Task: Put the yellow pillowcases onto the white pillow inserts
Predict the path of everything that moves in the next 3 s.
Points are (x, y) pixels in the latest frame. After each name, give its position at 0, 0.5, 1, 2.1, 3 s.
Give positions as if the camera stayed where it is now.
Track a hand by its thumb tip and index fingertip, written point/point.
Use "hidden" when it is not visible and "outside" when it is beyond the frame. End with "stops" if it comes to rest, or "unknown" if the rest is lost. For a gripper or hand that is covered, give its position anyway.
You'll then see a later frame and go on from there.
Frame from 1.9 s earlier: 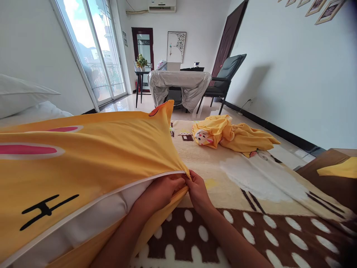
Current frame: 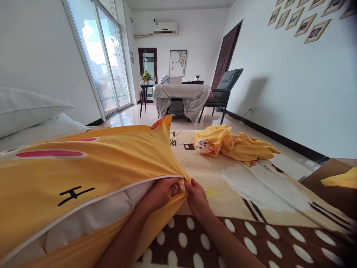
left hand: (176, 189)/(180, 192) (179, 189)/(179, 187) (180, 188)/(183, 185) (179, 185)/(180, 187) (178, 185)/(185, 183)
right hand: (183, 182)/(184, 178) (180, 183)/(182, 183) (184, 181)/(185, 179) (182, 181)/(183, 180) (180, 189)/(177, 187)

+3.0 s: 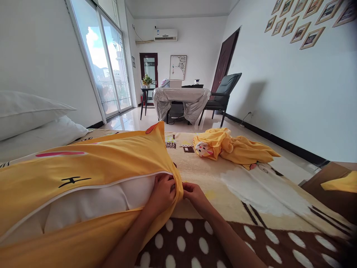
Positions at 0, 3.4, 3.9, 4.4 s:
pillow in yellow rabbit-print pillowcase: (95, 179) (142, 198) (131, 239) (134, 216)
right hand: (178, 191)/(175, 190) (191, 226)/(187, 230) (222, 240)/(225, 242) (189, 222)/(188, 226)

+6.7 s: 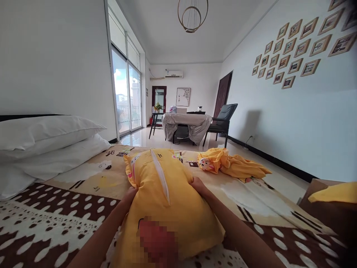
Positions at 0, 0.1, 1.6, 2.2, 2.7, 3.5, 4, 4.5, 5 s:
pillow in yellow rabbit-print pillowcase: (165, 201) (166, 199) (193, 169) (170, 151) (208, 175) (197, 184) (186, 167) (173, 195) (170, 197)
right hand: (184, 185)/(185, 185) (187, 181)/(188, 180) (196, 125)/(201, 129) (190, 111)/(205, 119) (199, 131)/(215, 142) (274, 164)/(288, 163) (268, 131)/(292, 135) (212, 207)/(200, 188) (201, 193)/(202, 186)

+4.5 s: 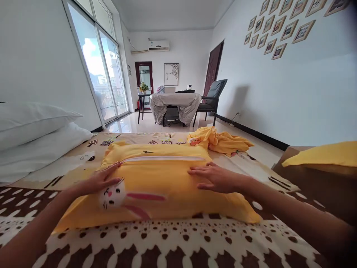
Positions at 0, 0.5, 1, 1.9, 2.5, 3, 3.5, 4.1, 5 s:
pillow in yellow rabbit-print pillowcase: (159, 182) (157, 183) (153, 178) (156, 179) (156, 183) (143, 156) (157, 195) (159, 204) (166, 150)
left hand: (118, 174)/(120, 164) (136, 166)/(134, 163) (131, 146)/(128, 153) (136, 154)/(135, 157) (128, 136)/(126, 146) unknown
right hand: (199, 188)/(187, 171) (189, 174)/(190, 168) (187, 154)/(192, 160) (192, 155)/(192, 156) (196, 159)/(202, 163) (210, 131)/(215, 142) (202, 139)/(212, 151) (210, 174)/(204, 171) (195, 168)/(196, 168)

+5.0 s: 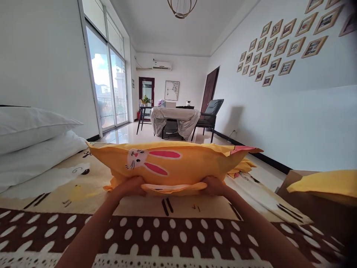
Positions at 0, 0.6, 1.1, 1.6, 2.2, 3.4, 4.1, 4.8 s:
left hand: (144, 194)/(143, 194) (143, 186)/(144, 186) (126, 186)/(133, 183) (125, 184)/(129, 185) (126, 183)/(127, 184) (124, 184)/(125, 187) (209, 184)/(210, 183) (210, 187)/(211, 188)
right hand: (201, 190)/(202, 190) (172, 188)/(169, 181) (149, 187)/(143, 186) (149, 189)/(139, 183) (147, 191)/(134, 186) (214, 185)/(209, 184) (220, 186)/(215, 187) (214, 185)/(216, 189)

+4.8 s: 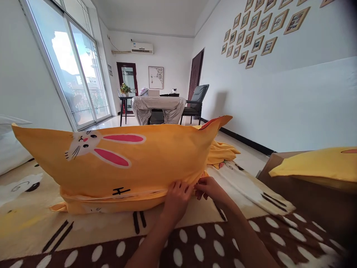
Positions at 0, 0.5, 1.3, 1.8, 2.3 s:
pillow in yellow rabbit-print pillowcase: (131, 167) (131, 166) (131, 165) (133, 165) (137, 161)
right hand: (193, 187)/(195, 191) (195, 189)/(197, 191) (196, 188)/(201, 194) (195, 186)/(202, 193) (195, 183)/(200, 189)

